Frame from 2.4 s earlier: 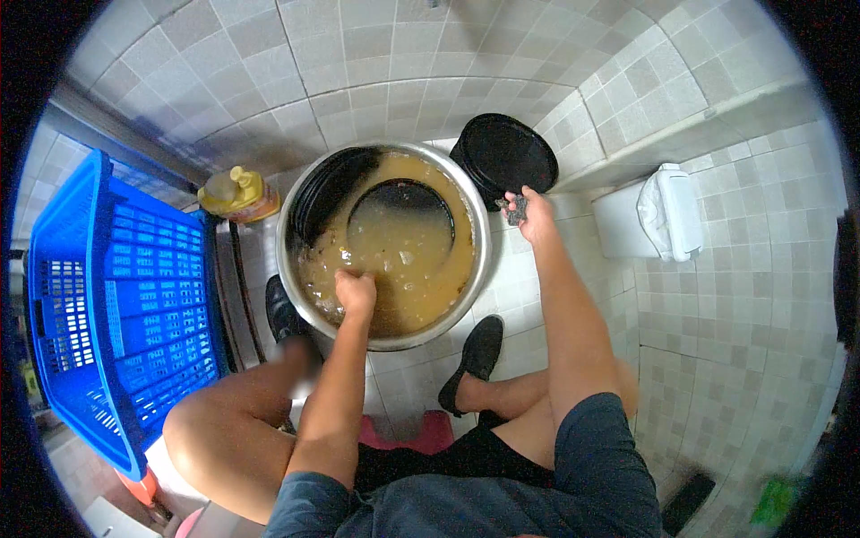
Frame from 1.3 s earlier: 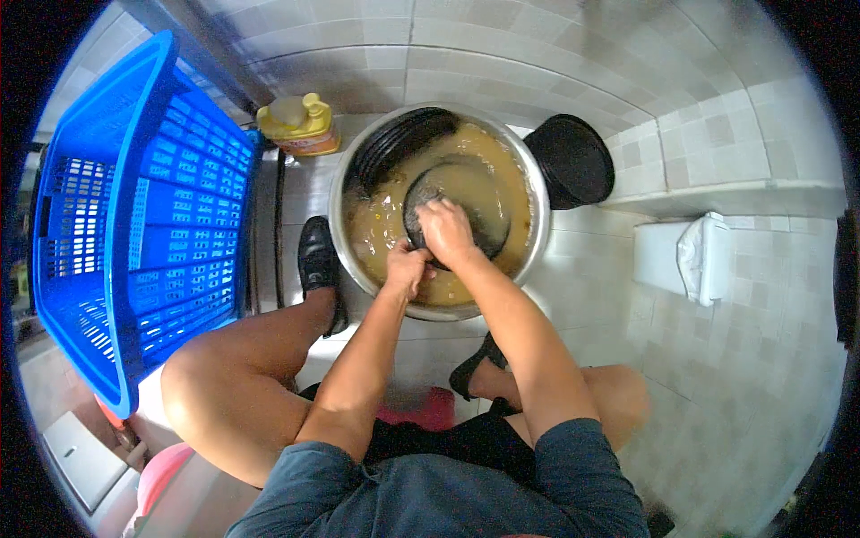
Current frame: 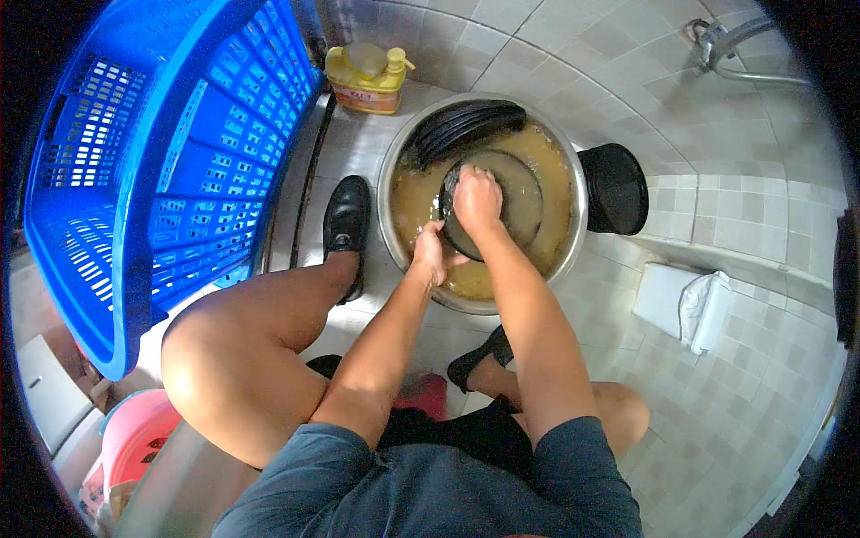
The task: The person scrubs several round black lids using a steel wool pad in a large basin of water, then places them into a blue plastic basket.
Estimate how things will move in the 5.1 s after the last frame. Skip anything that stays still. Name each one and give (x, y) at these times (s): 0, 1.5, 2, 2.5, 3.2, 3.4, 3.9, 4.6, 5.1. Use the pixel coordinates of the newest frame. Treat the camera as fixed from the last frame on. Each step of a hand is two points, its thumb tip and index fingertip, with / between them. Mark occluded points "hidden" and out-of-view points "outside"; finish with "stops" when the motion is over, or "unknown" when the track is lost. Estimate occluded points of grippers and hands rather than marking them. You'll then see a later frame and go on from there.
steel wool pad: hidden (476, 231) (487, 164) (466, 239) (482, 169) (490, 171) (492, 233) (518, 172) (491, 187)
left hand: (442, 219)/(459, 221) (457, 249)/(464, 234) (459, 253)/(464, 236) (457, 250)/(464, 243) (457, 251)/(461, 236) (459, 248)/(462, 233) (460, 249)/(464, 225) (458, 255)/(461, 232) (453, 240)/(457, 228)
right hand: (464, 185)/(466, 181) (482, 246)/(484, 238) (491, 181)/(489, 177) (478, 255)/(476, 252) (487, 184)/(484, 178) (503, 190)/(501, 183) (495, 259)/(494, 252) (515, 187)/(515, 182) (486, 261)/(490, 259)

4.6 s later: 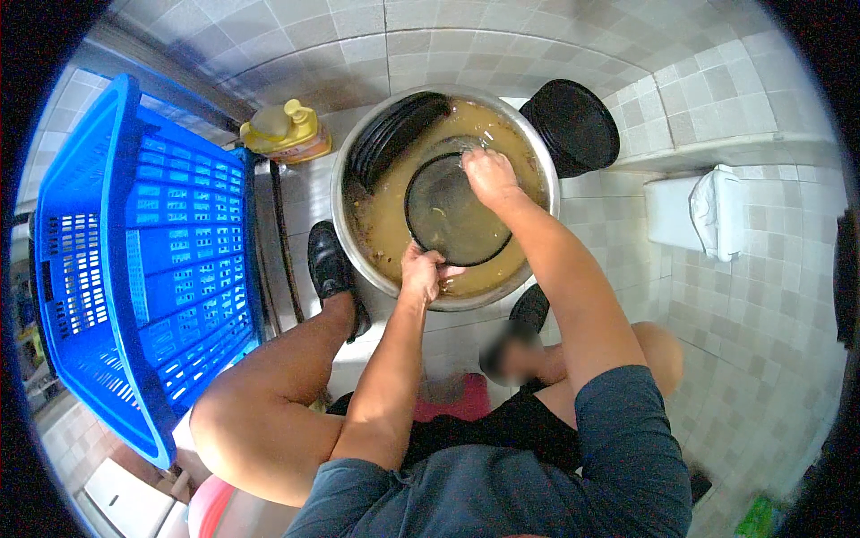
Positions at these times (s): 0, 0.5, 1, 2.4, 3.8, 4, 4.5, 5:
round black lid: (458, 208) (461, 204) (465, 203) (441, 204) (465, 188) (454, 169) (430, 201) (437, 205)
steel wool pad: (470, 152) (449, 178) (426, 207) (503, 194) (507, 194) (515, 199) (494, 221) (432, 206)
left hand: (443, 256)/(439, 232) (434, 244)/(434, 229) (407, 230)/(435, 221) (419, 217)/(409, 204) (459, 248)/(462, 211) (446, 223)/(443, 202) (420, 230)/(405, 215) (420, 230)/(417, 231)
right hand: (474, 168)/(472, 163) (473, 251)/(477, 247) (423, 227)/(427, 223) (500, 195)/(504, 191) (503, 190)/(504, 182) (510, 183)/(505, 183) (496, 214)/(498, 207) (446, 241)/(436, 217)

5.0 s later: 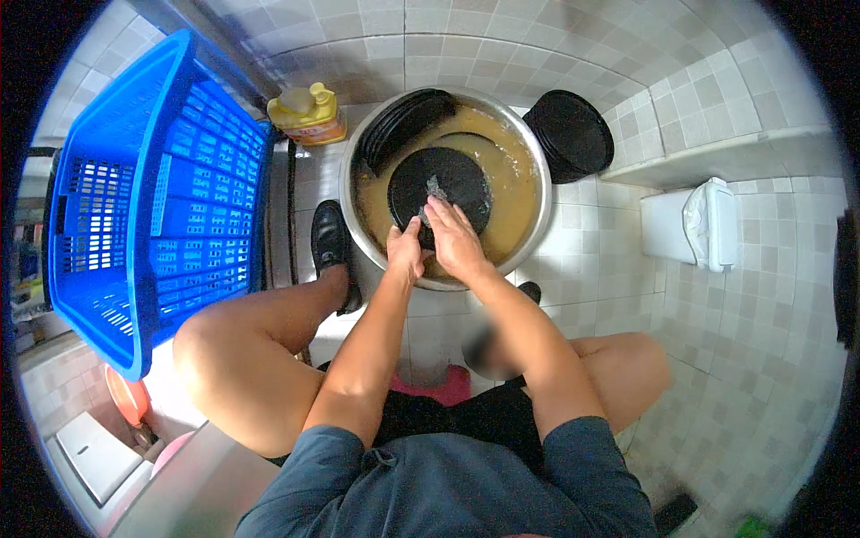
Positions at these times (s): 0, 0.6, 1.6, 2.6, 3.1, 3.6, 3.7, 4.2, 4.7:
round black lid: (439, 195) (443, 203) (466, 208) (452, 204) (450, 203) (460, 204) (458, 206) (469, 208) (458, 206)
steel wool pad: (434, 192) (456, 211) (422, 186) (436, 215) (426, 208) (472, 164) (440, 165) (485, 191) (504, 208)
left hand: (421, 215)/(418, 218) (421, 219)/(417, 226) (431, 225)/(434, 225) (406, 216)/(422, 217) (407, 215)/(427, 213) (412, 213)/(428, 216) (415, 213)/(431, 214) (419, 215)/(435, 211) (426, 219)/(428, 213)
right hand: (443, 226)/(436, 203) (461, 219)/(458, 203) (423, 196)/(426, 191) (433, 226)/(438, 224) (431, 227)/(432, 224) (471, 172)/(472, 166) (445, 176)/(447, 171) (471, 207)/(471, 202) (501, 216)/(507, 210)

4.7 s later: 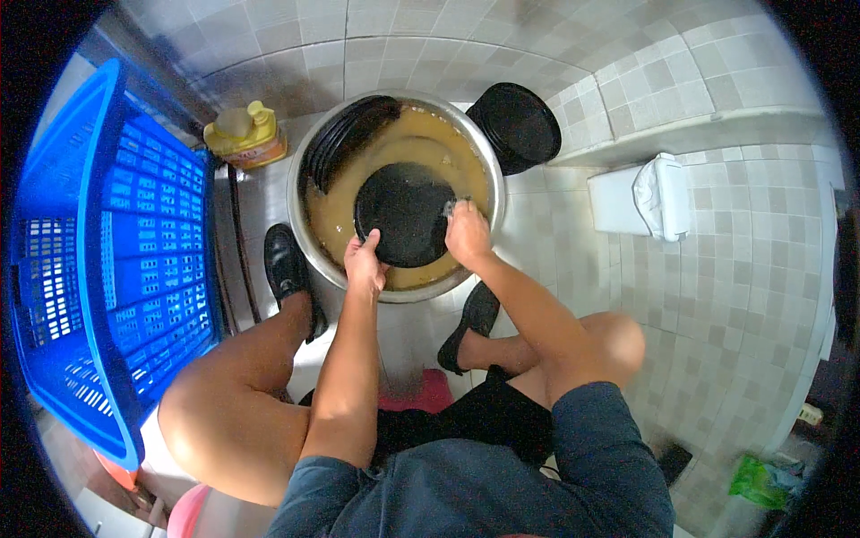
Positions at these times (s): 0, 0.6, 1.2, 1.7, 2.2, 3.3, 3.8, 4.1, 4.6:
round black lid: (406, 214) (400, 210) (409, 209) (405, 212) (414, 196) (392, 199) (397, 202) (407, 204) (436, 206)
steel wool pad: (453, 208) (360, 211) (464, 217) (469, 219) (465, 238) (453, 230) (463, 230) (473, 232) (480, 246)
left hand: (376, 231)/(376, 225) (325, 232)/(357, 218) (388, 225)/(373, 231) (383, 226)/(371, 220) (398, 217)/(386, 212) (369, 227)/(363, 223) (378, 223)/(368, 219) (390, 214)/(379, 208) (426, 250)/(436, 241)
right hand: (450, 217)/(456, 210) (373, 238)/(370, 231) (480, 209)/(476, 213) (484, 213)/(480, 203) (467, 197)/(458, 207) (460, 208)/(456, 211) (468, 207)/(467, 207) (476, 213)/(477, 203) (478, 209)/(474, 213)

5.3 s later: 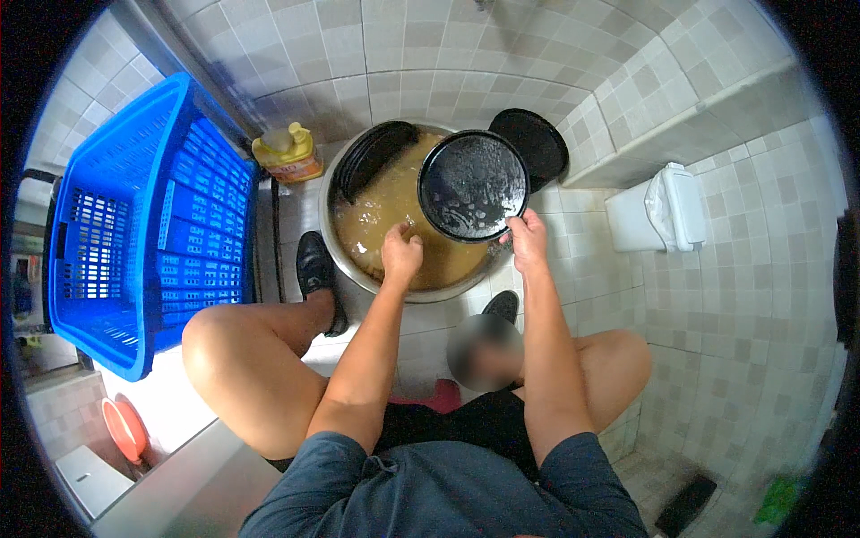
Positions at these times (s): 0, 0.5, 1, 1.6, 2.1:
round black lid: (473, 186) (414, 190) (425, 188) (526, 155) (533, 149)
steel wool pad: (507, 237) hidden hidden (535, 207) (535, 188)
left hand: (412, 236)/(402, 225) (390, 197)/(380, 189) (387, 203)/(379, 191) (399, 219)/(402, 215) (376, 229)/(378, 230)
right hand: (505, 217)/(502, 209) (480, 202)/(476, 186) (480, 200)/(479, 187) (539, 189)/(539, 190) (547, 173)/(544, 176)

